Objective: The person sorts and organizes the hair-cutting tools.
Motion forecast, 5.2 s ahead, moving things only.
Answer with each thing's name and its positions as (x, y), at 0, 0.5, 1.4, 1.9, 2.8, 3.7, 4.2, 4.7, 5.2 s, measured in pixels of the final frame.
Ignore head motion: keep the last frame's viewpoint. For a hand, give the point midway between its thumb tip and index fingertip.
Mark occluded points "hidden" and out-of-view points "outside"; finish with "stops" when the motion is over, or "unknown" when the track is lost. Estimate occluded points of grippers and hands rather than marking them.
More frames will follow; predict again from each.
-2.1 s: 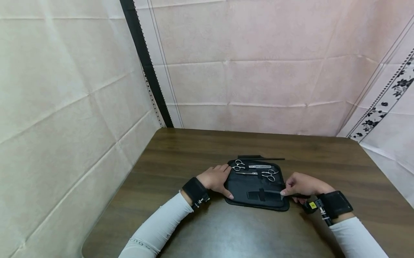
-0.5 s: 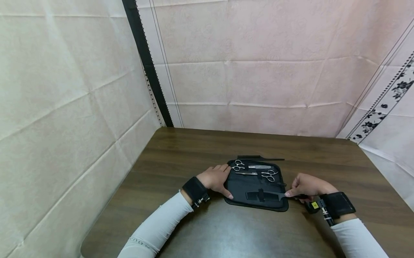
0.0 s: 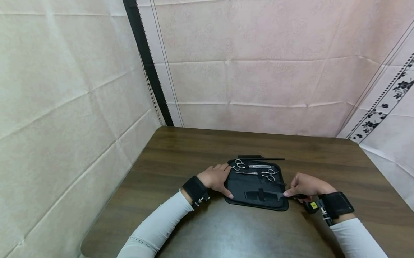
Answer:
black wide comb with handle: (272, 196) (271, 196) (267, 196) (265, 195) (265, 195) (264, 195) (263, 195) (260, 194) (259, 194)
right hand: (288, 197) (286, 197) (282, 197) (279, 197) (289, 196) (286, 196) (285, 196) (282, 197) (282, 196)

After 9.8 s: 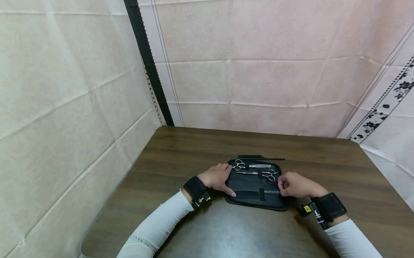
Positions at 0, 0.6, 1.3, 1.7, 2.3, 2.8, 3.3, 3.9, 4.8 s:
black tail comb: (261, 157) (261, 157) (261, 157) (263, 157) (267, 157) (271, 171) (289, 187) (293, 193) (289, 188)
right hand: (279, 192) (268, 160) (264, 158) (268, 160) (274, 159) (286, 171) (300, 189) (302, 193) (297, 186)

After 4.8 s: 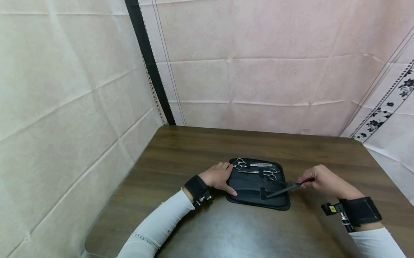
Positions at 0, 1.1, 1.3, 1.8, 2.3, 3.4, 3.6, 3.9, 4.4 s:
black tail comb: (290, 187) (290, 187) (292, 192) (292, 196) (293, 199) (287, 199) stops
right hand: (298, 186) (298, 187) (299, 194) (297, 197) (295, 201) (290, 202) stops

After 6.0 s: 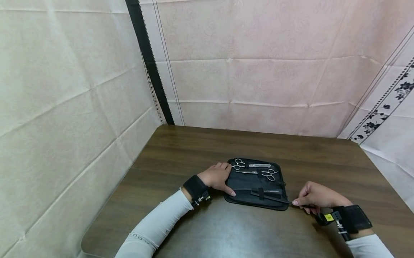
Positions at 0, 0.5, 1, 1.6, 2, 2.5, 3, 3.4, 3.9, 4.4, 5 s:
black tail comb: (282, 201) (281, 201) (280, 201) (279, 200) (277, 201) (277, 200) stops
right hand: (298, 206) (297, 207) (296, 206) (294, 207) (293, 207) (293, 207) (291, 207) (290, 207) (290, 206) (298, 208) (298, 208)

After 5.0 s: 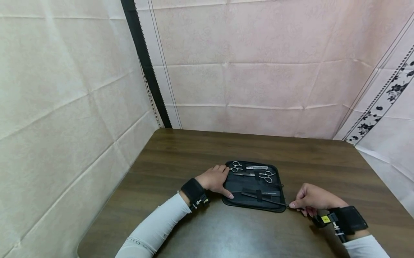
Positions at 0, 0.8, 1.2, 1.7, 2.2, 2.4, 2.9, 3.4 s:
black tail comb: (272, 201) (271, 201) (270, 200) (269, 200) (267, 200) (266, 200) stops
right hand: (296, 209) (294, 210) (293, 210) (291, 209) (289, 208) (289, 208) stops

